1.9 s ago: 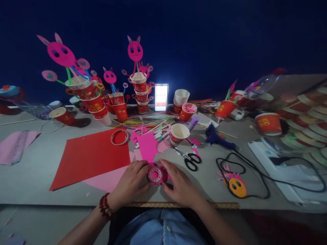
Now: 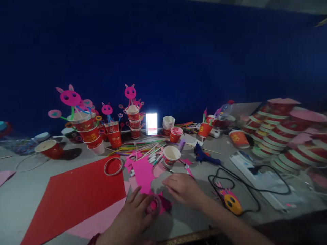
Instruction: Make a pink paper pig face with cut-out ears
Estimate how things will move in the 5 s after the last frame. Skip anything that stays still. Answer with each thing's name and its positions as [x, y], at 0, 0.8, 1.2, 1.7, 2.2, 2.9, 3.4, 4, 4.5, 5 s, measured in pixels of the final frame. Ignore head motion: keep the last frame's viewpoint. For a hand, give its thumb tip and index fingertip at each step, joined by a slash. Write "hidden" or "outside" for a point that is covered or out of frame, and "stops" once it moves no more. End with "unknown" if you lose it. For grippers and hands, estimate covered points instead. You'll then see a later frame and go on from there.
black and silver marker pen: hidden [188, 159] [204, 156] [178, 183] [172, 187] [174, 229] [192, 196] [187, 196] [168, 182] [158, 182]
black pen cap: hidden hidden [191, 152] [166, 181] [163, 184] [159, 230] [124, 169] [132, 174] stops
left hand: [154, 244]/[161, 209] [151, 215]/[160, 209] [154, 238]/[160, 209] [151, 241]/[161, 210] outside/[162, 212] [155, 231]/[144, 231] [129, 168]/[128, 160] [151, 230]/[160, 210] [153, 238]/[160, 211] [154, 238]/[159, 212]
right hand: [166, 188]/[162, 187] [187, 158]/[188, 161] [215, 159]/[214, 159] [194, 185]/[196, 189] [177, 188]/[176, 190] [176, 223]/[179, 223] [191, 199]/[179, 191] [174, 192]/[172, 189] [161, 184]/[160, 189] [153, 182]/[154, 189]

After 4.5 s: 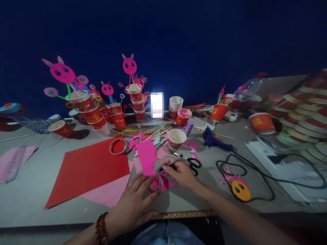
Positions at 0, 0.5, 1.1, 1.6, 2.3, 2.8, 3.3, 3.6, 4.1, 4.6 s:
black and silver marker pen: [170, 164] [160, 163] [180, 180] [186, 197] [173, 206] [178, 191] [180, 200] [184, 191] [185, 184] [174, 162]
left hand: [153, 209]/[161, 189] [155, 210]/[160, 189] [155, 210]/[161, 187] [148, 193]/[161, 189] [150, 191]/[161, 189] [149, 190]/[160, 189] [150, 190]/[161, 189] [149, 190]/[160, 189] [149, 190]/[160, 189] [155, 204]/[161, 188]
right hand: [162, 166]/[161, 170] [155, 162]/[156, 170] [171, 180]/[166, 181] [175, 195]/[169, 192] [165, 203]/[157, 201] [169, 193]/[164, 193] [172, 197]/[165, 195] [175, 191]/[170, 191] [175, 183]/[170, 181] [166, 165]/[165, 169]

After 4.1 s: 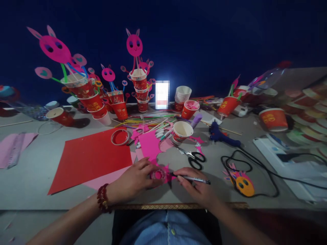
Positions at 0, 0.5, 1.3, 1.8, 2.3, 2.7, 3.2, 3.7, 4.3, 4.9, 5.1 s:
black and silver marker pen: [190, 178] [180, 157] [158, 151] [181, 159] [174, 208] [161, 215] [172, 210] [174, 179] [172, 167] [142, 161] [141, 162]
left hand: [151, 182]/[163, 182] [157, 196]/[164, 181] [162, 201]/[164, 180] [158, 194]/[164, 180] [156, 184]/[161, 183] [153, 179]/[162, 183] [155, 183]/[162, 183] [155, 192]/[162, 182] [165, 200]/[165, 182] [169, 202]/[165, 187] [169, 200]/[165, 186]
right hand: [180, 177]/[174, 175] [171, 159]/[170, 163] [155, 156]/[158, 161] [174, 161]/[176, 168] [166, 200]/[162, 205] [155, 197]/[149, 195] [167, 201]/[164, 209] [169, 174]/[159, 171] [163, 167]/[156, 165] [142, 166]/[146, 171] [142, 169]/[146, 173]

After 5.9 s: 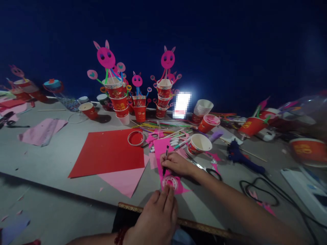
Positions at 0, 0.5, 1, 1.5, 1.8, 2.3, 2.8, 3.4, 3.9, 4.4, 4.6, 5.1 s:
small clear tape roll: [170, 184] [169, 184] [172, 183] [141, 145] [141, 138] [140, 139] stops
black and silver marker pen: [166, 159] [182, 163] [202, 188] [204, 208] [210, 205] [211, 203] [213, 200] [229, 165] [231, 162] stops
bright pink paper sheet: [161, 159] [161, 159] [161, 159] [161, 159] [161, 159] [161, 159] [161, 159] [161, 159] [161, 159] [168, 164] [151, 148] [143, 155]
black-handled scissors: [205, 170] [205, 170] [205, 170] [205, 170] [205, 170] [205, 170] [205, 170] [205, 170] [205, 170] [205, 170] [206, 172] [206, 179]
left hand: [181, 221]/[176, 198] [180, 221]/[175, 197] [170, 201]/[176, 194] [139, 148]/[140, 146] [143, 136]/[144, 135] [139, 136]/[143, 136] [148, 151]/[150, 148] [154, 166]/[155, 165] [158, 173]/[159, 167] [164, 170]/[159, 160] [151, 163]/[139, 147] [155, 160]/[154, 168]
right hand: [163, 164]/[167, 168] [175, 164]/[177, 172] [193, 183]/[183, 173] [194, 198]/[181, 186] [198, 199]/[185, 186] unknown

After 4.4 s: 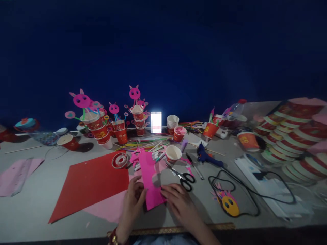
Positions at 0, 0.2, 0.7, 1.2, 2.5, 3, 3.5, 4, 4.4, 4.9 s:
bright pink paper sheet: [149, 179] [133, 168] [125, 178] [124, 181] [128, 182] [128, 185] [128, 186] [128, 186] [127, 186] [125, 185]
black-handled scissors: [181, 177] [182, 177] [184, 183] [171, 190] [169, 192] stops
left hand: [145, 186]/[141, 177] [133, 183]/[121, 170] [135, 179]/[136, 187] [141, 177]/[149, 185] [147, 181]/[156, 191] [146, 182]/[157, 193] [146, 183]/[157, 192] [146, 184]/[157, 193] stops
right hand: [171, 197]/[161, 190] [187, 181]/[184, 175] [193, 187]/[191, 184] [177, 194]/[171, 193] [169, 197]/[169, 196] [168, 197]/[171, 199] unknown

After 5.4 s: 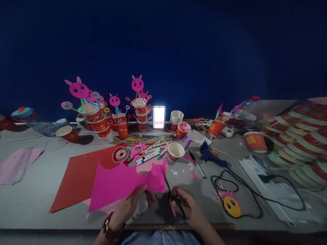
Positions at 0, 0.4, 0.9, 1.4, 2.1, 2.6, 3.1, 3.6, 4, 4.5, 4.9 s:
bright pink paper sheet: [126, 180] [126, 179] [126, 178] [131, 170] [128, 173] [129, 169] [135, 166] [133, 167] [134, 165] [135, 163] [139, 161]
left hand: [146, 183]/[155, 200] [146, 183]/[156, 200] [146, 183]/[154, 202] [146, 181]/[149, 200] [144, 182]/[145, 206] [145, 181]/[143, 204] [144, 178]/[145, 192] [145, 179]/[143, 201] [145, 178]/[142, 199] [146, 178]/[140, 195] [145, 176]/[142, 188]
right hand: [171, 201]/[174, 203] [172, 201]/[174, 204] [172, 201]/[175, 205] [171, 202]/[175, 206] [172, 205]/[174, 208] [172, 204]/[176, 209] [171, 205]/[175, 208] [170, 205]/[173, 208] [172, 206]/[174, 209] stops

